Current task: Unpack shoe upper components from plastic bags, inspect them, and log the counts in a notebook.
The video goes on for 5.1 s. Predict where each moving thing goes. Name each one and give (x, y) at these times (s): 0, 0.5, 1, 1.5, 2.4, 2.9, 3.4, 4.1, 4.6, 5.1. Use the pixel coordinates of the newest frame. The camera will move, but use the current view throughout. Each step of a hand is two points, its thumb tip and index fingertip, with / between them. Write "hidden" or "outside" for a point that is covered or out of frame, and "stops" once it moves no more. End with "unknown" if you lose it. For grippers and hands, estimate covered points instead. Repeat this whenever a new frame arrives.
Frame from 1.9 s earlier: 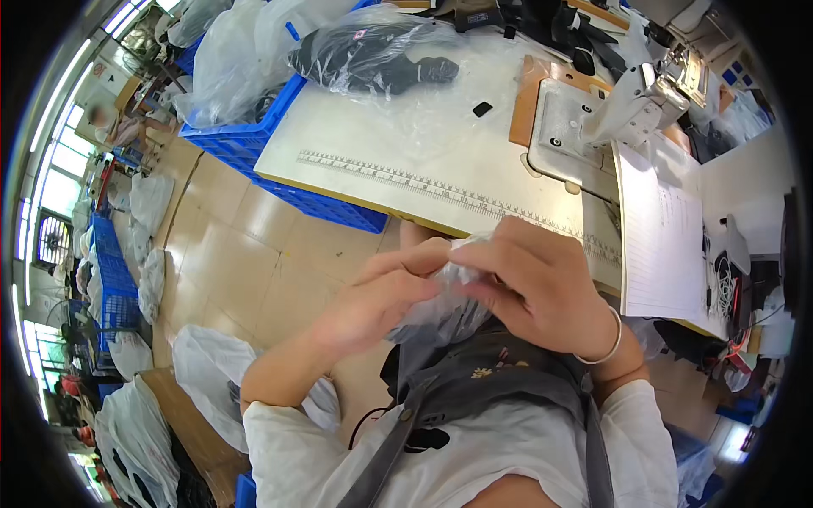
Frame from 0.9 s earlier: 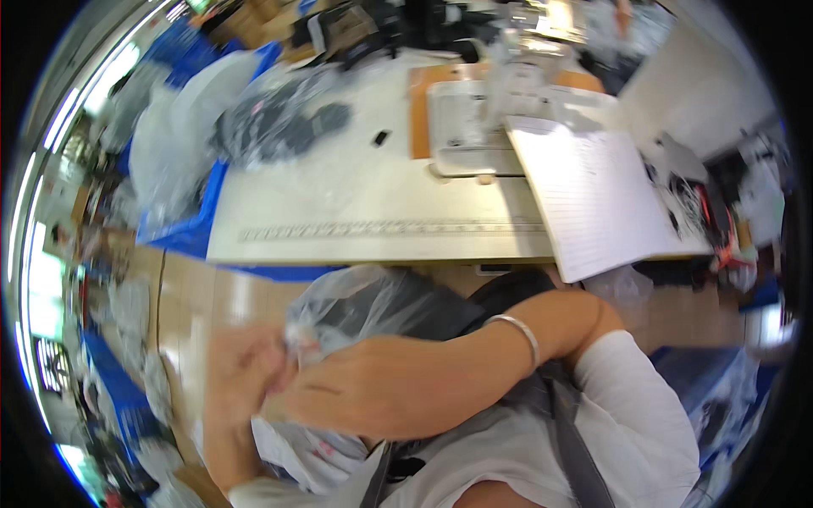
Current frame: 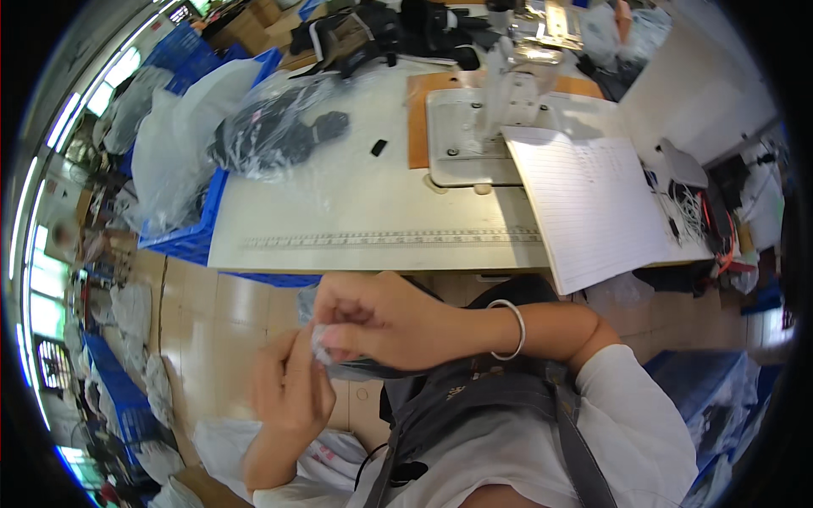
small knotted clear bag of black parts: (346, 349) (359, 331) (350, 349) (329, 403) (299, 359) (409, 450) (422, 478) outside outside (291, 489)
large white woven sack: (260, 457) (260, 457) (260, 457) (260, 457) (260, 457) (260, 457) (260, 457) (263, 484) (273, 477) (285, 468)
left hand: (301, 356)/(307, 330) (311, 349)/(309, 337) (343, 345)/(347, 316) (355, 347)/(335, 338) (265, 362)/(272, 367) (381, 455)/(383, 458) (405, 488)/(421, 494) outside outside (368, 499)/outside
right hand: (326, 338)/(330, 327) (342, 360)/(309, 316) (374, 325)/(343, 315) (395, 320)/(397, 309) (418, 264)/(373, 233) (408, 253)/(364, 232) (429, 208)/(390, 190) (300, 476)/(288, 481) outside outside

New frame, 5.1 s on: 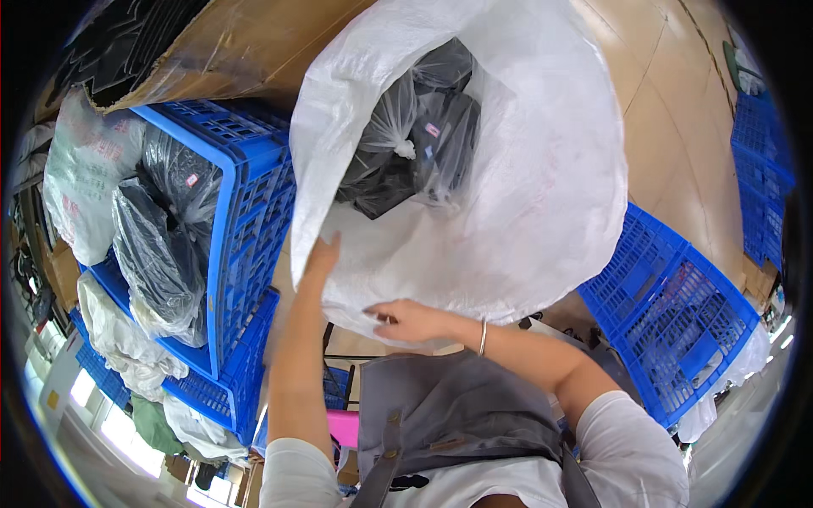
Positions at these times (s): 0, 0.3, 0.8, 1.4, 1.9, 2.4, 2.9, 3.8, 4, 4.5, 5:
small knotted clear bag of black parts: (389, 121) (389, 121) (382, 114) (416, 81) stops
large white woven sack: (457, 171) (449, 162) (417, 167) (445, 176) (445, 176) (445, 176) (445, 176) (445, 176) (445, 176) (445, 176) (438, 162)
large clear bag of black uppers with red label: (446, 142) (446, 142) (446, 142) (431, 136) (478, 131) (451, 125) (443, 120) (445, 116) (441, 117) (444, 115) (416, 105)
long clear bag of dark parts: hidden hidden hidden (376, 132) (358, 116) (351, 115) (363, 118) (362, 118) (357, 117) (351, 118) (337, 116)
left hand: (338, 236)/(309, 221) (299, 188)/(312, 180) (279, 167)/(292, 164) (401, 204)/(387, 184) (336, 155)/(332, 144) (326, 148)/(321, 144) (334, 151)/(322, 136) (337, 136)/(326, 118) (330, 135)/(320, 119) (325, 118)/(310, 110) (313, 125)/(299, 114)
right hand: (378, 330)/(365, 308) (379, 233)/(379, 214) (373, 167)/(355, 160) (413, 187)/(403, 182) (496, 184)/(477, 159) (445, 185)/(438, 173) (404, 125)/(406, 108) (399, 109)/(402, 97) (397, 114)/(388, 96) (396, 115)/(388, 97) (451, 131)/(449, 130)

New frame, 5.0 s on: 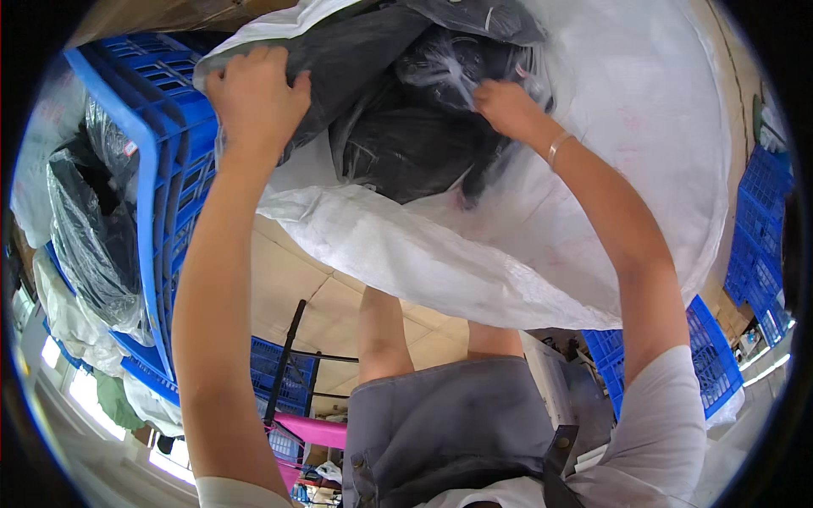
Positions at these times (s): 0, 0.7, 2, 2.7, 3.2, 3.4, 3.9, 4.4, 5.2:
large white woven sack: (483, 159) (475, 185) (475, 185) (475, 185) (475, 185) (475, 185) (480, 173) (460, 177) (428, 202)
large clear bag of black uppers with red label: (460, 70) (488, 150) (492, 145) (495, 147) (492, 147) (490, 147) (487, 144) (508, 165) (417, 196)
long clear bag of dark parts: (340, 63) (377, 85) (377, 85) (377, 85) (377, 85) (377, 85) (377, 85) (377, 85) hidden
left hand: (302, 72)/(284, 54) (433, 175)/(445, 151) (479, 159)/(477, 146) (490, 155)/(484, 146) (486, 149)/(484, 148) (483, 150)/(482, 150) (297, 162)/(249, 175) (242, 190)/(241, 188) (254, 212)/(244, 209)
right hand: (486, 113)/(484, 111) (503, 186)/(514, 172) (497, 157)/(501, 147) (511, 140)/(509, 141) (508, 145)/(512, 140) (493, 164)/(501, 157) (472, 136)/(492, 154) (557, 185)/(560, 214) (418, 305)/(419, 297)

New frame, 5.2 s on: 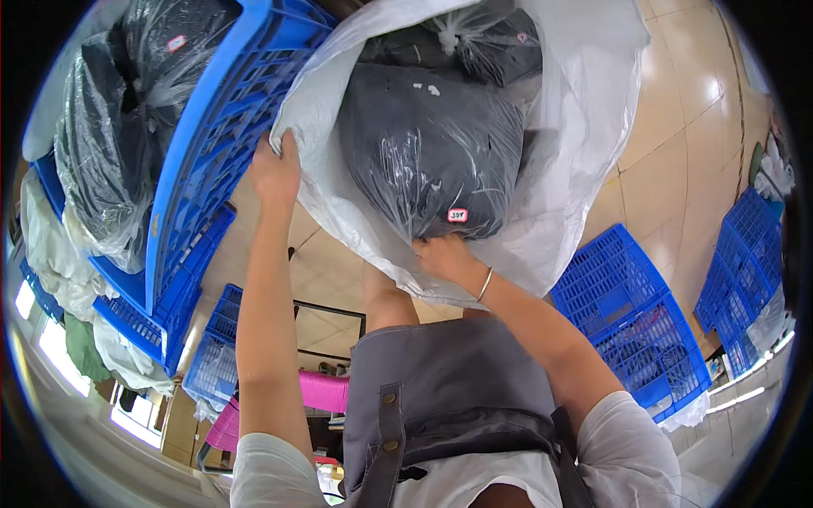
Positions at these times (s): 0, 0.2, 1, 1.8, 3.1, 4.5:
large white woven sack: (457, 146) (460, 153) (464, 121) stops
large clear bag of black uppers with red label: (432, 152) (429, 148) (388, 203) (401, 208) (404, 185) (401, 179)
left hand: (283, 134)/(270, 133) (291, 166)/(272, 149) (311, 217)/(316, 200) (398, 279)/(410, 248) (420, 240)/(409, 230) (412, 217)/(403, 213)
right hand: (418, 255)/(419, 248) (413, 255)/(420, 250) (391, 295)/(396, 290) (420, 286)/(422, 263) (425, 216)/(430, 212) (427, 224)/(429, 217)

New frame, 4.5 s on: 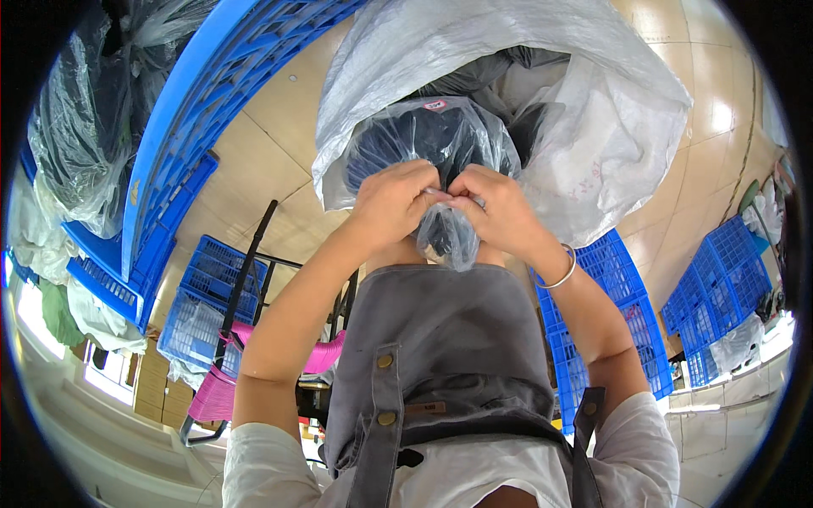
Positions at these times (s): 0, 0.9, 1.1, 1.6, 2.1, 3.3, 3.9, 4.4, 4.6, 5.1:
large clear bag of black uppers with red label: (432, 150) (431, 151) (430, 151) (433, 148) (431, 149) (427, 157) (423, 194) (410, 196) (411, 199) (407, 205)
left hand: (437, 192)/(428, 186) (421, 190)/(410, 197) (422, 200)/(421, 189) (427, 209)/(431, 196) (427, 204)/(428, 194) (414, 223)/(415, 199) (358, 254)/(365, 246) (329, 180)/(334, 165) (354, 183)/(353, 172) (376, 180)/(385, 164)
right hand: (454, 203)/(458, 196) (441, 205)/(447, 198) (444, 207)/(452, 204) (442, 213)/(450, 212) (444, 211)/(450, 210) (453, 233)/(450, 217) (474, 295)/(460, 274) (466, 149)/(443, 129) (424, 207)/(410, 194) (431, 217)/(415, 172)

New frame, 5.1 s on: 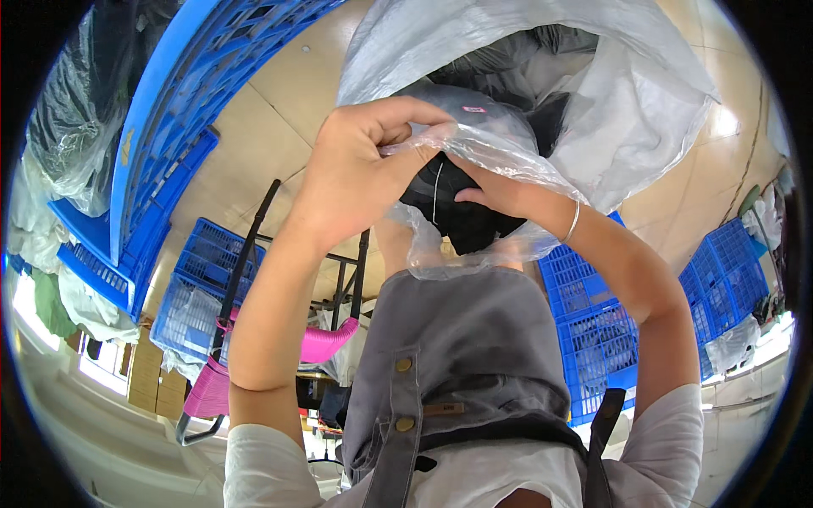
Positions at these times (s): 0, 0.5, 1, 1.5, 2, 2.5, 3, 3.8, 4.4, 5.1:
large clear bag of black uppers with red label: (464, 171) (459, 165) (467, 161) (454, 176) (474, 144) (466, 134) (466, 135) (469, 137) (466, 136) (469, 122)
black shoe upper piece: hidden hidden hidden hidden hidden hidden hidden (477, 226) (501, 287) (510, 262)
left hand: (431, 140)/(439, 124) (430, 130)/(439, 122) (427, 84)/(438, 102) (533, 318)/(546, 286) (573, 330)/(578, 309) (575, 264)/(567, 258) (556, 246)/(551, 240) (495, 157)/(485, 150) (475, 107)/(456, 101) (407, 203)/(405, 204)
right hand: (463, 195)/(448, 146) (431, 199)/(420, 161) (366, 142)/(360, 133) (403, 180)/(399, 152) (467, 172)/(468, 153) (458, 194)/(455, 183) (431, 208)/(446, 190) (470, 218)/(462, 202) (523, 256)/(505, 243) (563, 319)/(532, 315)

